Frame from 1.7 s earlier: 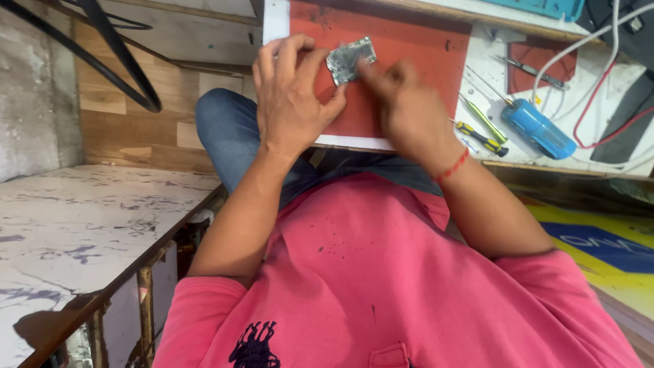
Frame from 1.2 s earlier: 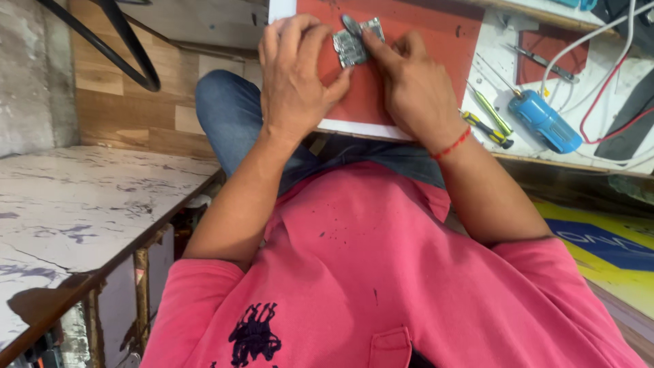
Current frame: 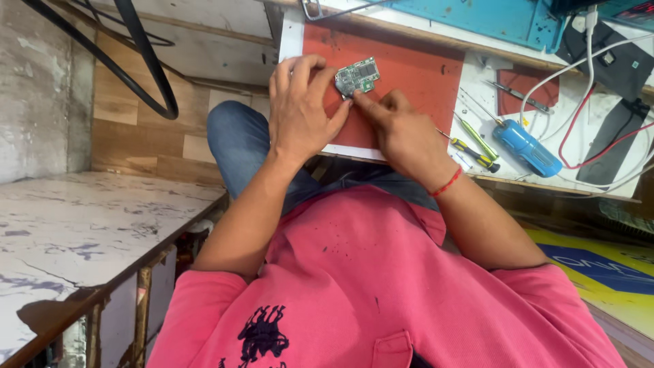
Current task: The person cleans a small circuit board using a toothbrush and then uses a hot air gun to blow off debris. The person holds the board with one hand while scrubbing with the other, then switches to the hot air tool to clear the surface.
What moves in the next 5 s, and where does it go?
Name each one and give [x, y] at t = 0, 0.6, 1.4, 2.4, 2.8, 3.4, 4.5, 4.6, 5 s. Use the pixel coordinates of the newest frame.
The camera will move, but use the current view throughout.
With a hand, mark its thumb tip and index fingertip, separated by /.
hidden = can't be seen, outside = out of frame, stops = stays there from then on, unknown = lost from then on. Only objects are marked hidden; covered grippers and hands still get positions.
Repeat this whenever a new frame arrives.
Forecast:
purple toothbrush: [350, 89] [370, 60] [366, 70] [363, 89] [368, 80] [357, 62] [354, 92] [362, 70] [349, 93]
right hand: [382, 113]/[357, 87] [389, 97]/[377, 70] [391, 110]/[375, 80] [383, 111]/[368, 89] [389, 109]/[366, 87] [385, 107]/[367, 79] [378, 114]/[357, 91] [386, 104]/[370, 79] [371, 111]/[355, 92]

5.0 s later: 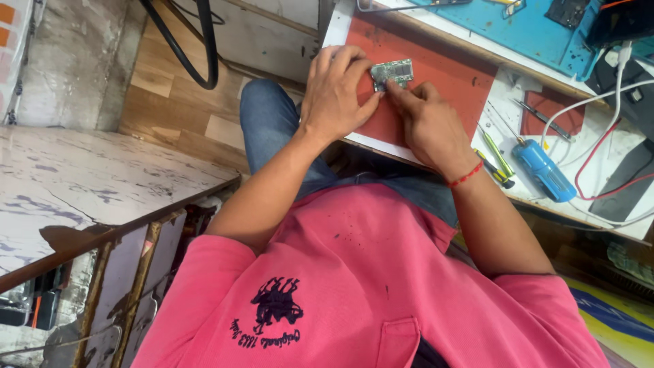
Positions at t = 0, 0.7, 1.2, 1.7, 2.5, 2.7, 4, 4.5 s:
small green circuit board: [391, 75] [392, 69] [392, 68] [389, 68] [386, 59] [385, 69] [385, 68] [385, 61]
purple toothbrush: [384, 79] [394, 71] [384, 79] [381, 74] [381, 72] [376, 77] [397, 68] [402, 51]
right hand: [402, 99]/[390, 78] [417, 102]/[400, 72] [411, 109]/[394, 81] [402, 99]/[388, 75] [403, 105]/[387, 76] [402, 109]/[383, 79] [419, 106]/[403, 74] [412, 89]/[403, 64]

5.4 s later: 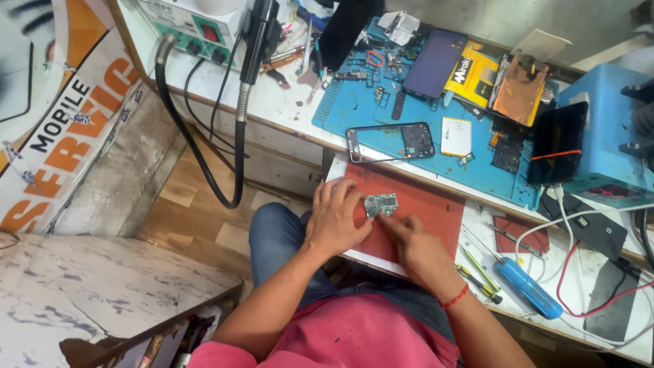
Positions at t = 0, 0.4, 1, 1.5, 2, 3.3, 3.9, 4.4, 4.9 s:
purple toothbrush: [376, 212] [389, 201] [379, 215] [373, 212] [378, 211] [388, 210] [383, 207] [379, 211] [376, 215]
right hand: [397, 233]/[383, 211] [407, 227]/[396, 205] [400, 236]/[383, 214] [395, 239]/[380, 215] [395, 234]/[381, 210] [400, 234]/[387, 209] [403, 226]/[390, 204] [400, 232]/[383, 209] [397, 235]/[384, 214]

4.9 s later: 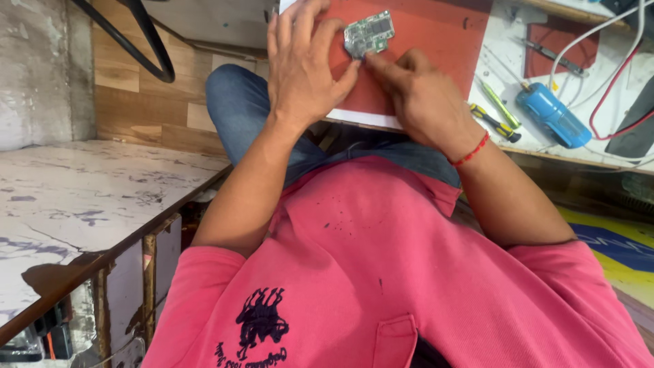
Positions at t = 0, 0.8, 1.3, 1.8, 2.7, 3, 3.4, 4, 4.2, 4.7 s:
small green circuit board: [369, 34] [375, 40] [352, 33] stops
purple toothbrush: [361, 49] [397, 49] [437, 55] [446, 61] [453, 61] [453, 61] [453, 61] [453, 61] [453, 61] hidden
black hot air gun: hidden hidden hidden hidden [269, 115] [282, 110] [274, 74] [284, 70] [282, 72] [274, 72]
right hand: [395, 82]/[374, 52] [405, 66]/[404, 33] [436, 78]/[453, 56] [432, 88]/[451, 60] [326, 132]/[341, 80] [471, 27]/[384, 29] [435, 6]/outside [392, 40]/[379, 1] [388, 42]/[371, 7] [379, 40]/[362, 10]

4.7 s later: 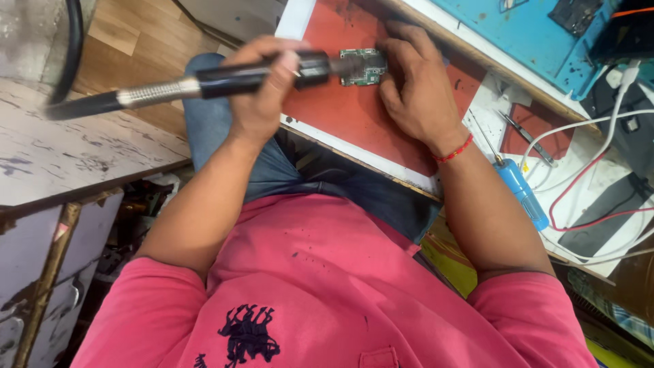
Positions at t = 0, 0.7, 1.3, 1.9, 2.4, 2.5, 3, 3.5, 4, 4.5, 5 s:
black hot air gun: [268, 76] [258, 69] [268, 80] [271, 82] [276, 92] [264, 74] [272, 82] [272, 82] [268, 80] [263, 73] [262, 71]
left hand: [290, 58]/[297, 50] [277, 48]/[282, 40] [290, 64]/[291, 54] [296, 66]/[297, 55] [306, 86]/[305, 72] [281, 54]/[283, 41] [298, 72]/[294, 55] [300, 71]/[297, 58] [296, 67]/[292, 55] [282, 50]/[284, 41] [280, 49]/[283, 42]

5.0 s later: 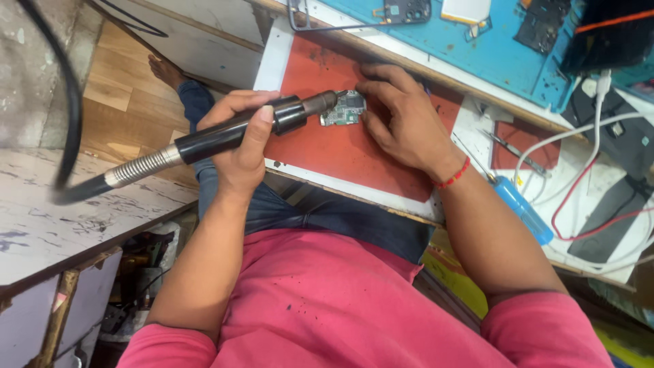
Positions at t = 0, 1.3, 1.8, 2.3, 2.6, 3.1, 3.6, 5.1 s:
black hot air gun: [247, 129] [254, 134] [270, 177] [247, 133] [254, 146] [244, 140] [260, 145] [261, 147]
left hand: [262, 108]/[264, 100] [274, 120]/[273, 108] [290, 147]/[289, 138] [263, 118]/[264, 106] [277, 131]/[274, 117] [274, 127]/[269, 114] [284, 138]/[281, 123] [281, 139]/[273, 120]
right hand: [367, 112]/[359, 82] [365, 114]/[357, 85] [366, 144]/[358, 117] [367, 121]/[360, 94] [363, 121]/[356, 95] [372, 116]/[361, 90] [380, 133]/[372, 106] outside

